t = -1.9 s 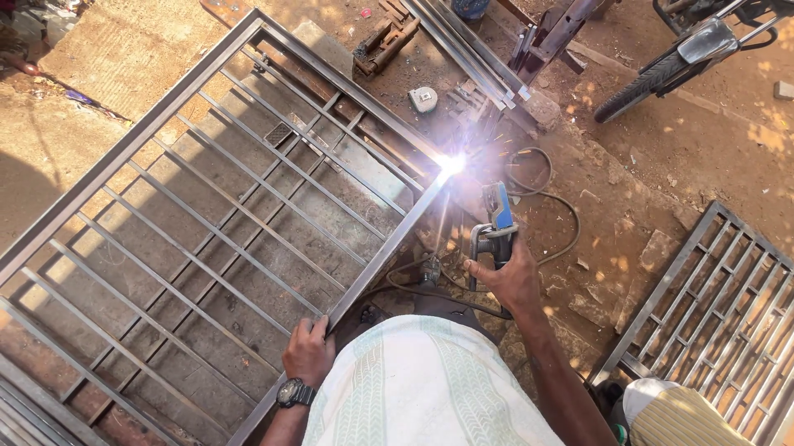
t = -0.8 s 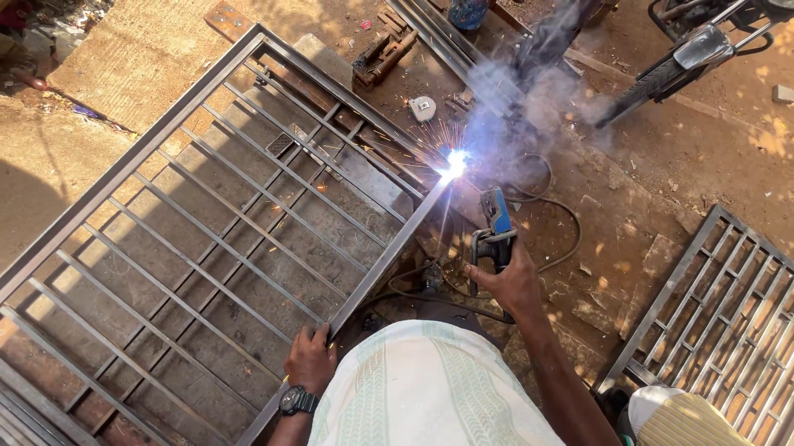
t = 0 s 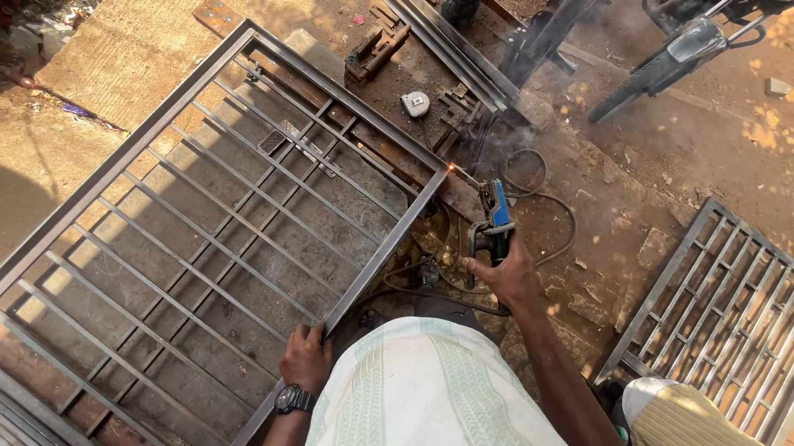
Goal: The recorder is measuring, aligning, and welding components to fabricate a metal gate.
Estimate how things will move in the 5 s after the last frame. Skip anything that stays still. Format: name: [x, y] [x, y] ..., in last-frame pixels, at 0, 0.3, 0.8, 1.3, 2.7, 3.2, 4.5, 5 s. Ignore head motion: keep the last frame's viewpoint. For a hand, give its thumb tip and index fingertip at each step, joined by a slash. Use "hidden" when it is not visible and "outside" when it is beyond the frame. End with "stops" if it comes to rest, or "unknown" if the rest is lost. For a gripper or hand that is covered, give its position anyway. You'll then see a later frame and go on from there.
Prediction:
blue and black welding electrode holder: [498, 225] [494, 225] [493, 225] [493, 225] [520, 218] [533, 177] hidden hidden
left hand: [328, 340]/[322, 325] [328, 339]/[321, 326] [330, 342]/[323, 323] [330, 339]/[322, 325] [332, 336]/[323, 324] [333, 338]/[322, 325] [346, 366]/[338, 349] [364, 375]/[327, 362]
right hand: [465, 264]/[496, 231] [462, 264]/[496, 229] [464, 265]/[498, 230] [464, 261]/[494, 235] [484, 231]/[507, 218] [548, 149]/[536, 159] unknown

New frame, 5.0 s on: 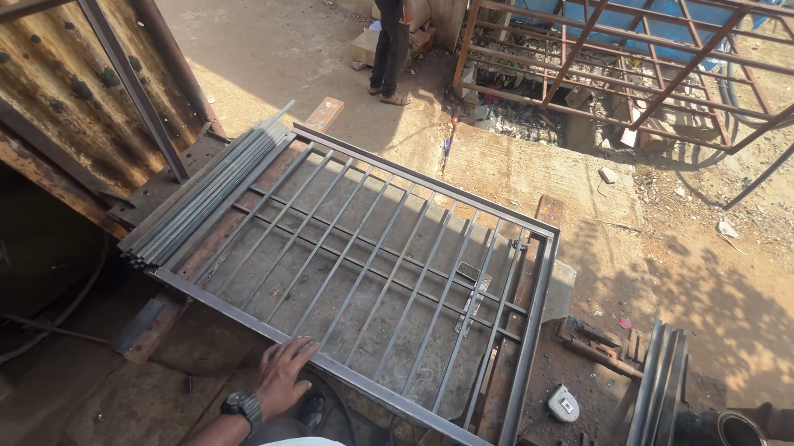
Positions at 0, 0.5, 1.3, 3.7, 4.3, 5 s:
steel angle bar: hidden [639, 406] [271, 264] [236, 205] [247, 201] [248, 201]
left hand: [307, 383]/[318, 344] [267, 373]/[274, 344] [230, 296]/[262, 302] [212, 244]/[211, 241] [223, 245]/[219, 245] [225, 246]/[221, 245]

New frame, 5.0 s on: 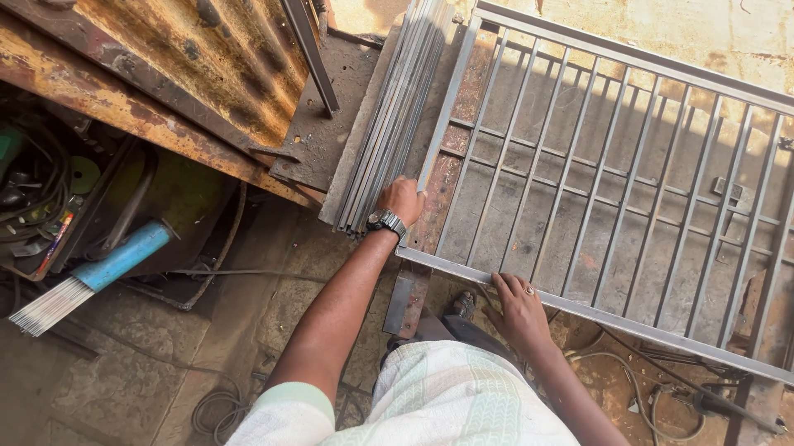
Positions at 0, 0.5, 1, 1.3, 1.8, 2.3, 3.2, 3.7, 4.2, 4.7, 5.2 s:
blue and black welding electrode holder: [722, 405] [722, 405] [722, 405] [722, 405] [707, 417] [697, 425] [727, 269] [766, 60] [529, 66] [521, 74] [517, 76]
steel angle bar: [439, 134] [439, 134] [440, 130] [432, 140] [362, 164] [382, 128] [427, 87] [448, 60] stops
left hand: [425, 196]/[414, 194] [424, 194]/[415, 192] [427, 195]/[416, 190] [418, 196]/[410, 174] [363, 195]/[351, 185] [371, 214]/[340, 197] [434, 106]/[416, 89] [446, 78]/[436, 69] stops
right hand: [485, 306]/[495, 270] [483, 288]/[486, 273] [487, 301]/[495, 269] [554, 348]/[576, 318] outside [705, 399]/[691, 398] [752, 249]/[733, 246] [727, 37]/[701, 42] [502, 94]/[529, 72] [491, 101]/[521, 78] [490, 102]/[518, 86]

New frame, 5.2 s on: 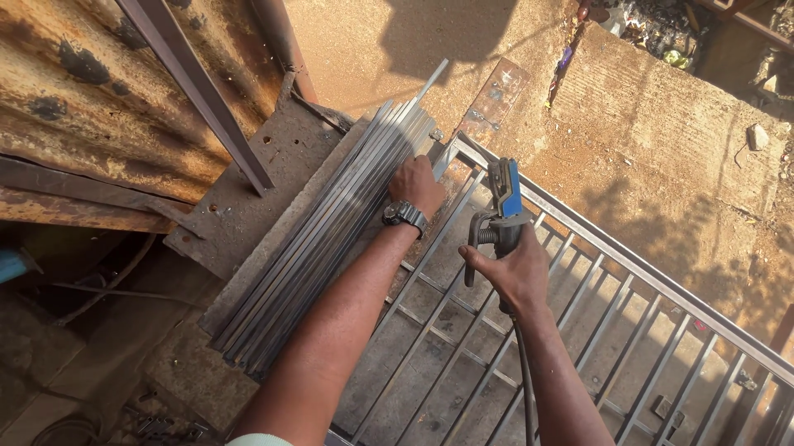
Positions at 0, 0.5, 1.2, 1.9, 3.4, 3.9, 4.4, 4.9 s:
blue and black welding electrode holder: [505, 221] [505, 219] [504, 220] [511, 222] outside outside outside outside
steel angle bar: [440, 164] [442, 168] [442, 163] [444, 164] [345, 254] [342, 272] [339, 277] [342, 261]
left hand: [432, 185]/[426, 174] [433, 183]/[426, 173] [433, 180]/[426, 171] [438, 181]/[425, 171] [264, 352]/[261, 352] [268, 371]/[266, 363] [286, 367]/[278, 357] [285, 353]/[272, 342]
right hand: [466, 252]/[503, 233] [462, 252]/[503, 229] [463, 251]/[502, 229] [466, 253]/[507, 228] outside outside outside outside

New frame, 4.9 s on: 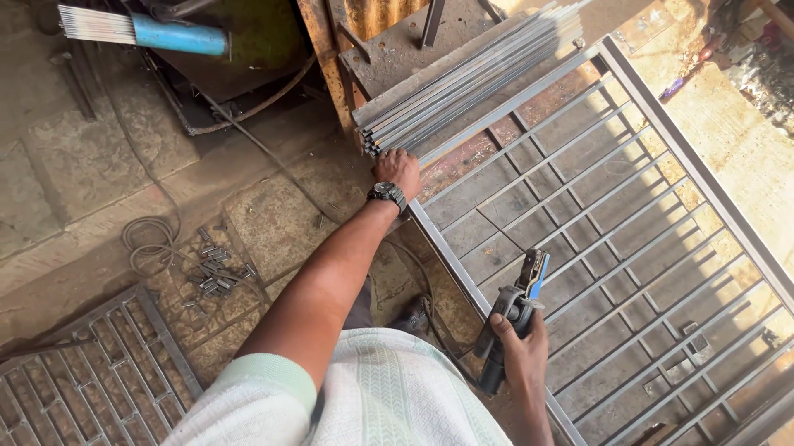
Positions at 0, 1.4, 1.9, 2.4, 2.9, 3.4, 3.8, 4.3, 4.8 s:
blue and black welding electrode holder: [516, 313] [439, 243] [440, 242] [441, 242] [440, 242] [441, 240] [441, 240] [454, 246] [559, 351]
steel angle bar: [505, 109] [499, 118] [499, 119] [500, 119] [501, 121] [502, 122] [502, 122] [499, 117] [504, 127]
left hand: [415, 174]/[407, 163] [473, 146]/[448, 149] [477, 151]/[444, 142] [476, 157]/[444, 142] [476, 158]/[444, 145] [477, 158]/[448, 138] [477, 160]/[445, 145] [468, 148]/[442, 137] [443, 234]/[453, 199]
right hand: [494, 316]/[515, 313] [414, 283]/[449, 265] [411, 282]/[445, 261] [415, 281]/[448, 260] [413, 281]/[446, 263] [414, 279]/[446, 259] [416, 278]/[447, 261] [427, 279]/[450, 262] [527, 344]/[543, 332]

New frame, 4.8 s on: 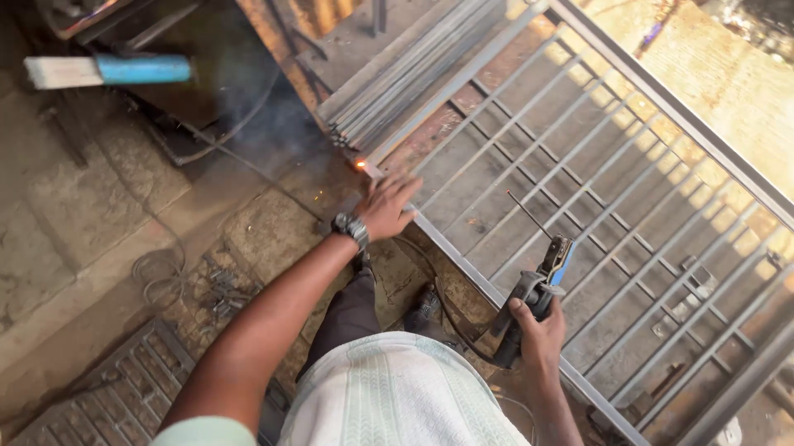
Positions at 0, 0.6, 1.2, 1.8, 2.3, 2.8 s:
blue and black welding electrode holder: [533, 297] outside outside outside outside outside
left hand: [414, 212]/[417, 175] [436, 255]/[451, 237] [445, 244]/[457, 231] [442, 275]/[456, 245] [406, 294]/[407, 262] [381, 310]/[380, 275]
right hand: [511, 300]/[529, 286] outside outside outside [597, 444]/outside [702, 415]/[730, 433]

